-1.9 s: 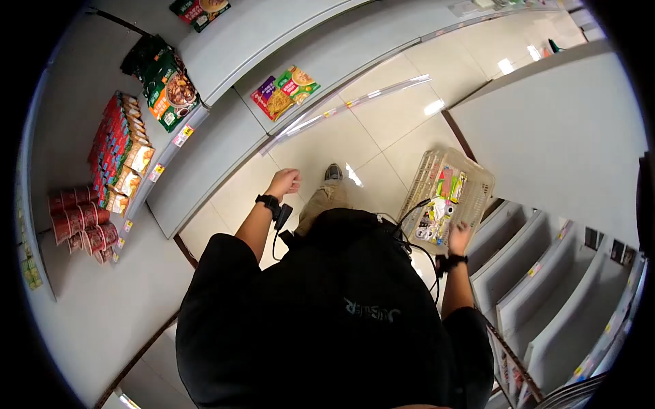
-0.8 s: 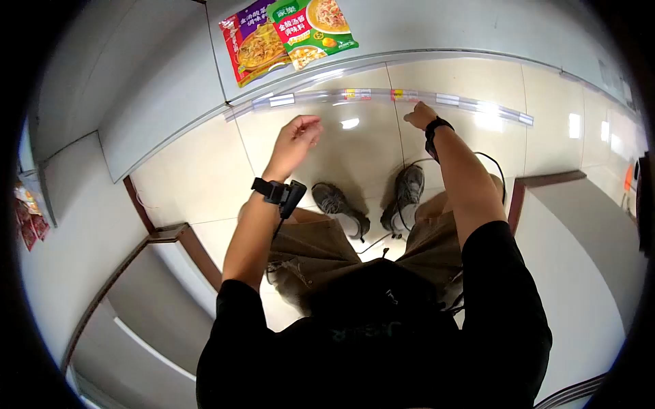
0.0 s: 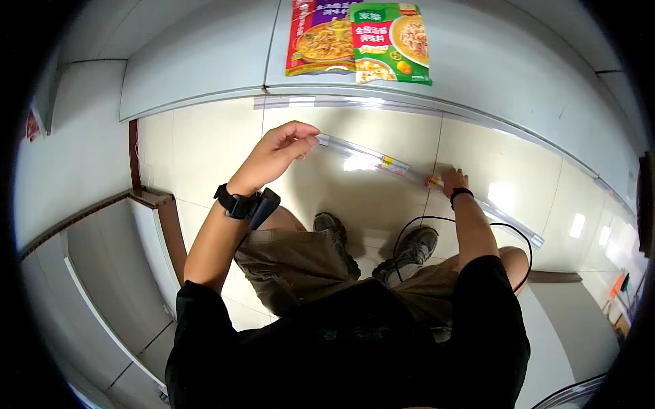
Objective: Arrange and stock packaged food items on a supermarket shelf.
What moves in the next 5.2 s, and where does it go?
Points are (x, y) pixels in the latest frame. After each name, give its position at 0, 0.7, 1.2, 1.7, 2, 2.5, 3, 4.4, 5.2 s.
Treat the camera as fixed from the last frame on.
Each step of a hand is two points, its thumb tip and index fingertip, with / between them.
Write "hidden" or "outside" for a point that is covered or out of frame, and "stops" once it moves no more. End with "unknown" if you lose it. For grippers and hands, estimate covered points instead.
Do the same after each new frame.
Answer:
clear plastic price label strip: (414, 175) (550, 342) hidden hidden hidden hidden hidden hidden hidden
left hand: (310, 140)/(319, 135) (156, 137)/(189, 101) (77, 229)/(57, 173) (54, 273)/(35, 240) unknown
right hand: (448, 179)/(446, 175) (585, 208)/(584, 180) unknown

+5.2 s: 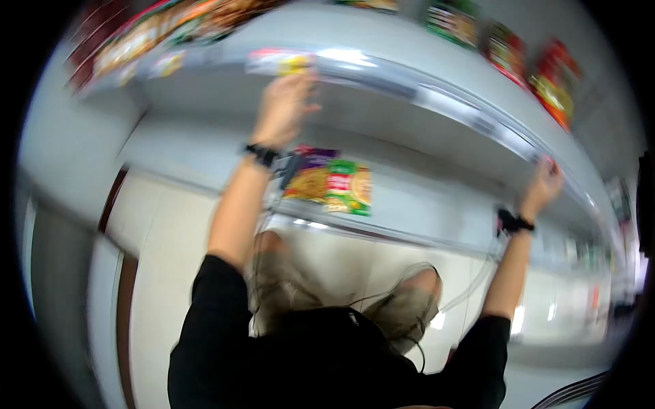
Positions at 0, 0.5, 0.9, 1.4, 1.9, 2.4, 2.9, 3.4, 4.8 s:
clear plastic price label strip: (455, 107) (468, 115) (471, 119) (458, 133) (462, 124) (462, 134) (453, 129) (452, 121) (452, 103)
left hand: (306, 73)/(310, 75) (296, 74)/(302, 77) (298, 74)/(302, 78) (289, 81)/(297, 74) (282, 81)/(288, 75) (269, 97)/(274, 79) (266, 92)/(282, 72) (285, 84)/(288, 81) (304, 61)/(310, 63)
right hand: (539, 154)/(543, 153) (545, 153)/(554, 157) (542, 157)/(552, 170) (536, 164)/(532, 164) (541, 156)/(539, 155) (536, 161)/(527, 153) (532, 162)/(532, 149) stops

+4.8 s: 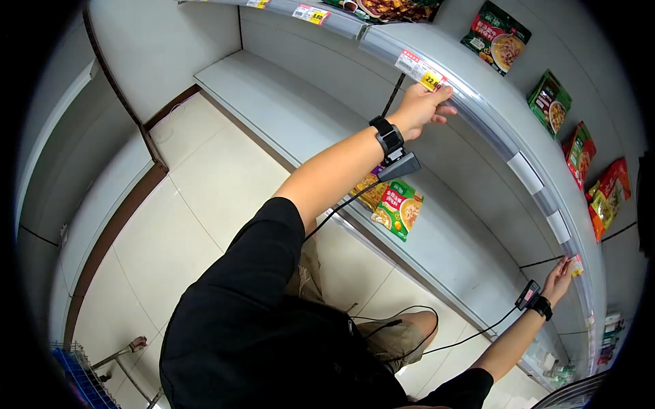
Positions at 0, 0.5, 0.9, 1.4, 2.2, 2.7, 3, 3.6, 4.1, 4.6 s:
clear plastic price label strip: (532, 184) (535, 185) (537, 187) (543, 192) (543, 193) (543, 191) (544, 191) (544, 194) (541, 191) (540, 189)
left hand: (449, 87)/(451, 90) (445, 76)/(448, 90) (448, 75)/(445, 83) (434, 68)/(436, 78) (435, 68)/(437, 74) (434, 69)/(437, 74) (434, 68)/(437, 74) (440, 69)/(439, 75) (456, 67)/(453, 77) (417, 59)/(425, 66)
right hand: (573, 261)/(570, 255) (575, 260)/(573, 254) (575, 266)/(575, 257) (581, 259)/(577, 257) (582, 268)/(578, 261) (587, 271)/(580, 268) (591, 272)/(582, 273) (592, 262)/(586, 263) (589, 262)/(586, 262) (583, 254)/(577, 245)

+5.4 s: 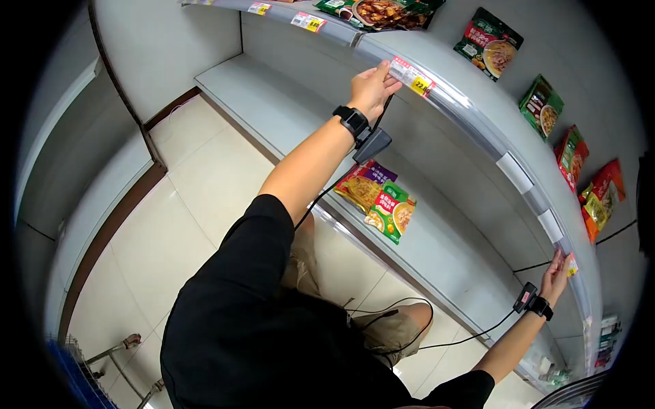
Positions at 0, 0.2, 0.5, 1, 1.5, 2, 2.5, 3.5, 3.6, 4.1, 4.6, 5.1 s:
left hand: (386, 59)/(393, 64) (387, 58)/(394, 65) (387, 52)/(394, 61) (399, 48)/(402, 62) (414, 62)/(416, 71) (418, 67)/(418, 72) (420, 71)/(420, 73) (412, 66)/(413, 72) (415, 68)/(415, 73) (420, 70)/(420, 75) (422, 69)/(427, 74) (419, 85)/(423, 85)

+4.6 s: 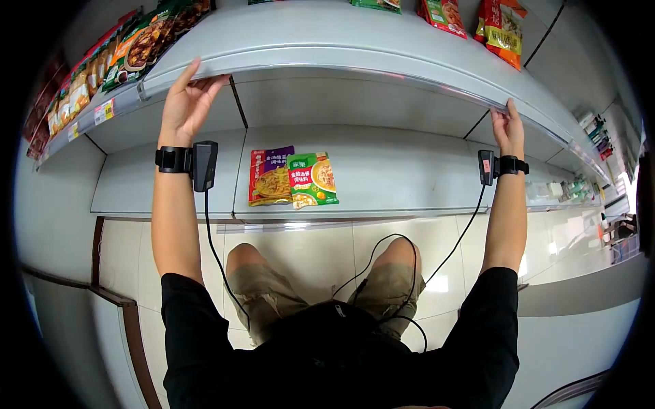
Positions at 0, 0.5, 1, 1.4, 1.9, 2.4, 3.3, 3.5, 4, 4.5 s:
clear plastic price label strip: (414, 80) (403, 80) (407, 99) (409, 103) (373, 97) (354, 114) (376, 86) (383, 81) (379, 84) (298, 83)
left hand: (201, 64)/(210, 61) (213, 78)/(218, 72) (216, 96)/(216, 75) (222, 95)/(213, 81) (207, 85)/(211, 84) (201, 101)/(203, 102) (219, 64)/(209, 94) (228, 64)/(216, 94) (227, 70)/(220, 93) (232, 69)/(223, 88)
right hand: (510, 98)/(504, 93) (511, 100)/(503, 95) (500, 123)/(498, 116) (503, 124)/(502, 116) (511, 123)/(499, 120) (494, 131)/(491, 134) (490, 89)/(486, 106) (482, 85)/(479, 102) (478, 87)/(475, 111) (438, 84)/(445, 79)

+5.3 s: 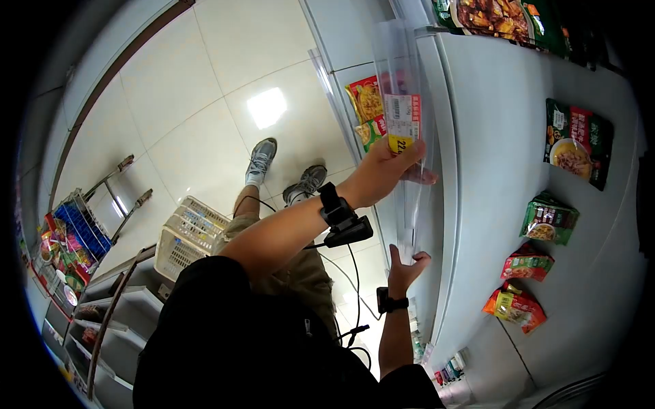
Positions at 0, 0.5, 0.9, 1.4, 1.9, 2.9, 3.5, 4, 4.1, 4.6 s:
clear plastic price label strip: (409, 251) (424, 269) (436, 267) (441, 257) (437, 257) (439, 250) (445, 254) (437, 256) (438, 256) (445, 253)
left hand: (421, 144)/(425, 152) (402, 116)/(419, 120) (412, 90)/(422, 98) (416, 91)/(423, 84) (417, 88)/(424, 90) (431, 82)/(429, 72) (445, 85)/(437, 67) (424, 90)/(426, 85) (424, 88)/(427, 83) (438, 81)/(437, 78)
right hand: (392, 245)/(412, 250) (415, 276)/(434, 279) (426, 278)/(441, 285) (427, 265)/(440, 271) (425, 267)/(435, 271) (428, 261)/(444, 262) (436, 264)/(454, 265) (430, 266)/(449, 264) (431, 266)/(449, 263) (440, 261)/(458, 260)

